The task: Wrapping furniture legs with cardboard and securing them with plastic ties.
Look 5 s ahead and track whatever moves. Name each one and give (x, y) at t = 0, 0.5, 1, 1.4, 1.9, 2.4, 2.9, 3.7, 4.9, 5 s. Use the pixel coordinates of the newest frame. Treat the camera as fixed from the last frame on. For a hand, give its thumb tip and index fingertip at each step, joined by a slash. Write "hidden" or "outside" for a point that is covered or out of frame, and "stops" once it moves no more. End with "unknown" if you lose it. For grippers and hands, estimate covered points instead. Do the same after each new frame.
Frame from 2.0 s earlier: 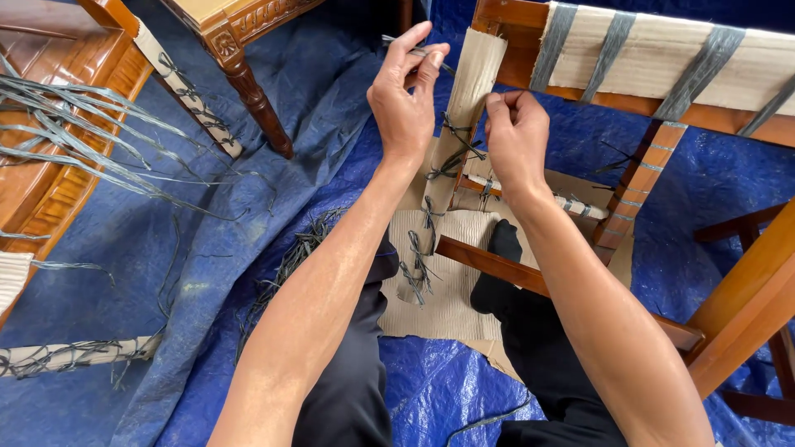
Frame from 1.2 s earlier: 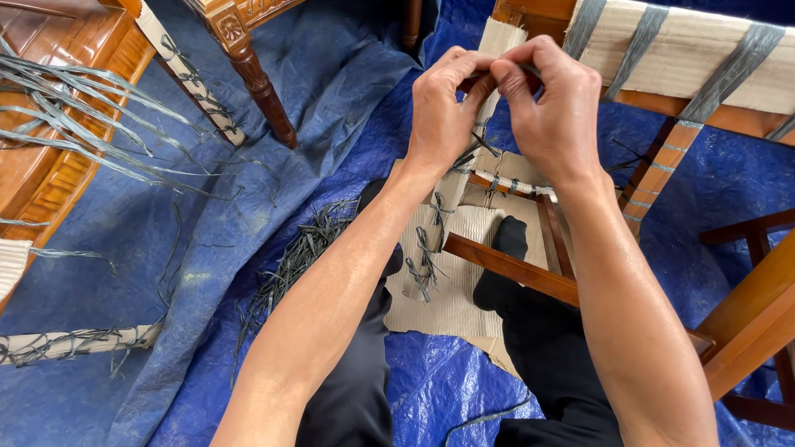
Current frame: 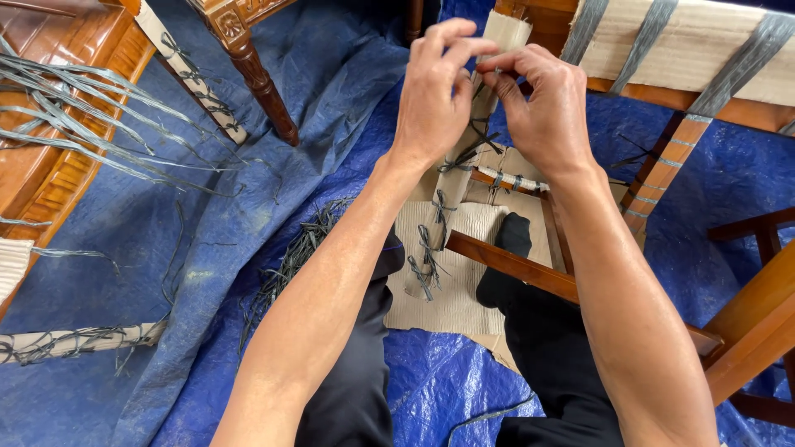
short grey plastic tie: (482, 77) (492, 75) (490, 64) (490, 64) (480, 49) (487, 47) (494, 56) (492, 59) (479, 61) (477, 60)
left hand: (456, 81)/(492, 46) (491, 51)/(475, 92) (461, 48)/(476, 55) (452, 47)/(471, 45) (479, 67)/(474, 71) (480, 63)/(482, 47) (485, 74)/(492, 46) (484, 74)/(490, 64) (471, 64)/(471, 44) (451, 50)/(431, 19)
right hand: (489, 78)/(481, 65) (498, 80)/(502, 73) (501, 76)/(507, 79) (510, 66)/(516, 71) (487, 56)/(489, 60) (484, 61)/(486, 60) (494, 56)/(500, 59) (491, 63)/(494, 61) (492, 69)/(493, 71) (492, 68)/(493, 70)

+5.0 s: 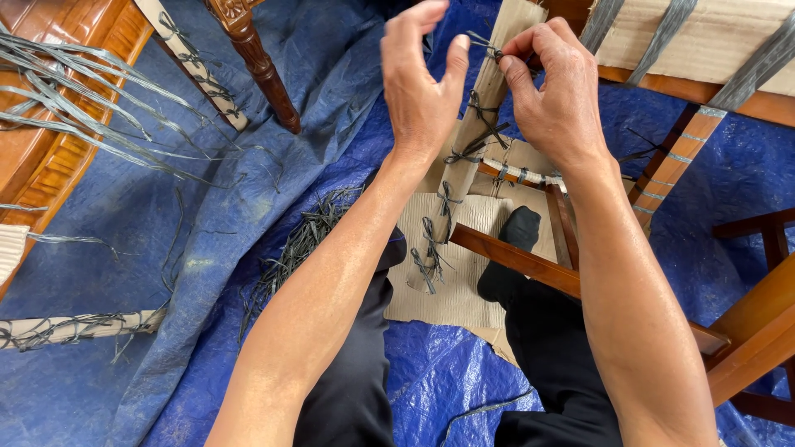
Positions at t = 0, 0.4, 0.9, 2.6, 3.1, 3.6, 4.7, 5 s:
left hand: (464, 40)/(444, 6) (497, 64)/(493, 58) (493, 69)/(489, 65) (403, 104)/(401, 92) (409, 127)/(406, 111) (383, 195)/(390, 198) (352, 266)/(361, 255) (533, 311)/(555, 297)
right hand: (506, 59)/(507, 62) (505, 60)/(508, 59) (490, 43)/(499, 48) unknown

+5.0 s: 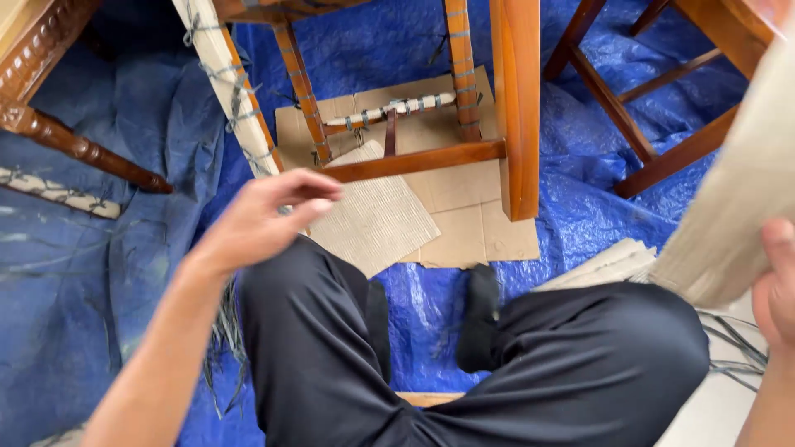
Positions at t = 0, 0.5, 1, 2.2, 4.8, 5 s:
long folded cardboard strip: (739, 174) (572, 79) (528, 13) (519, 64) hidden (569, 182)
small bunch of grey plastic ties: hidden hidden hidden hidden (174, 251) (146, 211)
left hand: (321, 208)/(335, 188) (520, 85)/(511, 53) (518, 76)/(500, 73) (517, 74)/(489, 56) (179, 258)/(200, 258) (149, 243)/(177, 243)
right hand: (769, 231)/(768, 196) (560, 173)/(550, 164) (545, 132)/(559, 119) (530, 111)/(525, 116) unknown

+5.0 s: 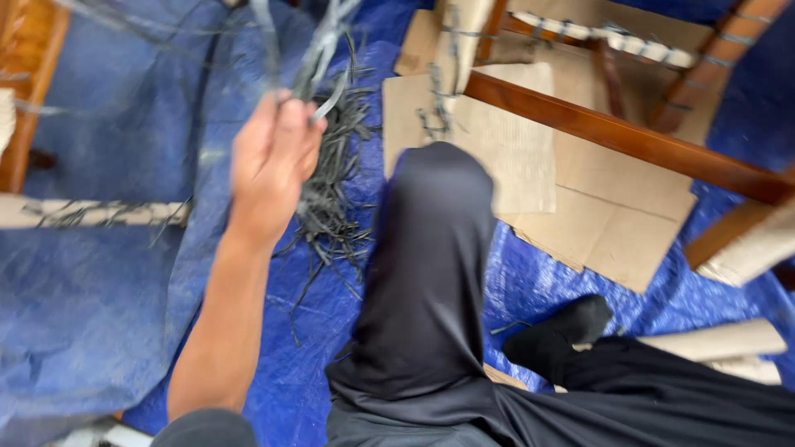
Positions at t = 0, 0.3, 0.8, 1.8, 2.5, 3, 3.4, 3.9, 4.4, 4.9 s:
long folded cardboard strip: (755, 248) outside outside outside outside outside outside outside outside outside
small bunch of grey plastic ties: (311, 68) (705, 218) (527, 210) (539, 220) stops
grey plastic tie: hidden hidden hidden (746, 205) outside outside outside outside outside outside
left hand: (295, 106)/(320, 118) (657, 279)/(662, 297) (529, 221)/(517, 216) (716, 244)/(705, 239) outside outside outside outside outside outside
right hand: outside/(793, 141) outside outside outside outside outside outside outside outside outside

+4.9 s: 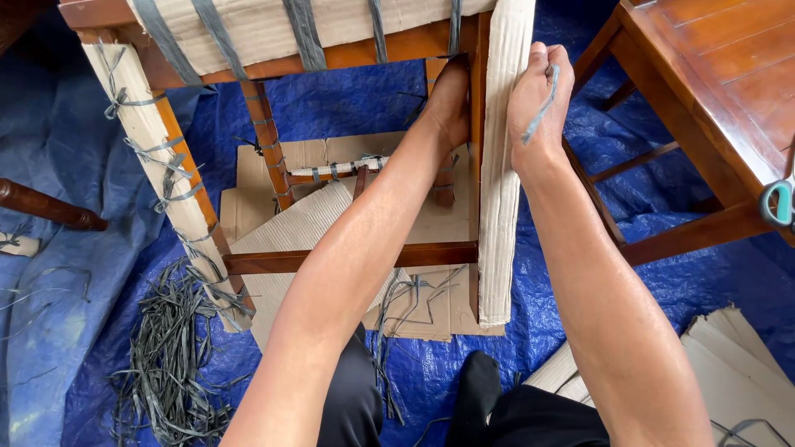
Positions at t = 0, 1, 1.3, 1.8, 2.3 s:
grey plastic tie: (544, 99) (558, 42) (562, 40) (512, 54) (495, 52)
left hand: (478, 65)/(499, 91) (456, 84)/(451, 98) (493, 73)/(488, 71) (485, 62)/(483, 55) (483, 52)/(472, 52)
right hand: (543, 51)/(524, 72) (555, 42)/(544, 54) (536, 43)/(535, 55) (509, 49)/(505, 46) (501, 38)/(508, 36)

